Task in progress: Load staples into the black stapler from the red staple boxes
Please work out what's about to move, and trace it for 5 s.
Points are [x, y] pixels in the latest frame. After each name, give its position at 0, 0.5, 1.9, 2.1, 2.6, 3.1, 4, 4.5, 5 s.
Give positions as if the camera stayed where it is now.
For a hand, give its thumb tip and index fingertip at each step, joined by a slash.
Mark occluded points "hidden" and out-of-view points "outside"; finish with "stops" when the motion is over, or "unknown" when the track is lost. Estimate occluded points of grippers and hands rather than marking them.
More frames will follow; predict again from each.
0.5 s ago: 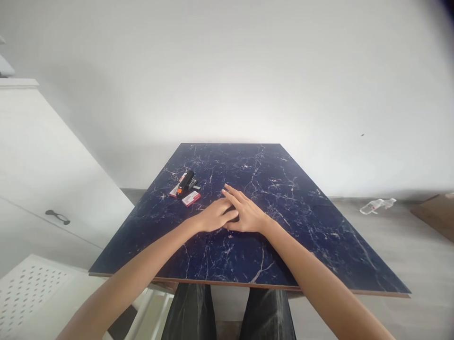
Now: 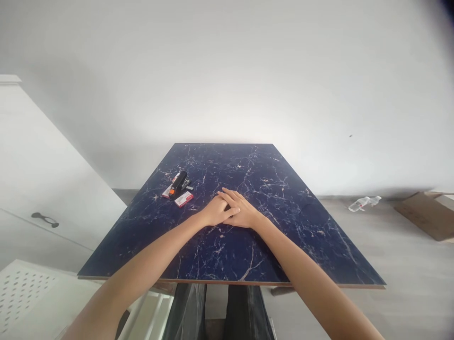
black stapler: [178, 184] [178, 184] [180, 178] [178, 180] [217, 199] [212, 200] [217, 201] stops
red and white staple box: [184, 199] [184, 199] [184, 199] [184, 199] [204, 218] stops
white staple box with red and black print: [175, 178] [175, 178] hidden hidden [219, 190] [221, 191] [239, 191] stops
silver strip of staples: [189, 188] [189, 188] [189, 188] [189, 188] [228, 218] [239, 228] [239, 228] [244, 215] [247, 203]
left hand: [240, 210]/[242, 204] [238, 209]/[239, 204] [178, 177]/[180, 176] [184, 183]/[184, 182] [218, 201]/[222, 194] [211, 192]/[215, 194] [213, 196]/[214, 197] [217, 198]/[217, 197] [216, 197]/[217, 197]
right hand: [222, 221]/[218, 193] [223, 220]/[217, 192] [225, 204]/[220, 190] [226, 203]/[220, 191] [225, 206]/[223, 197] [231, 202]/[230, 201] [240, 199]/[244, 200] [242, 221]/[238, 221] [251, 210]/[248, 203]

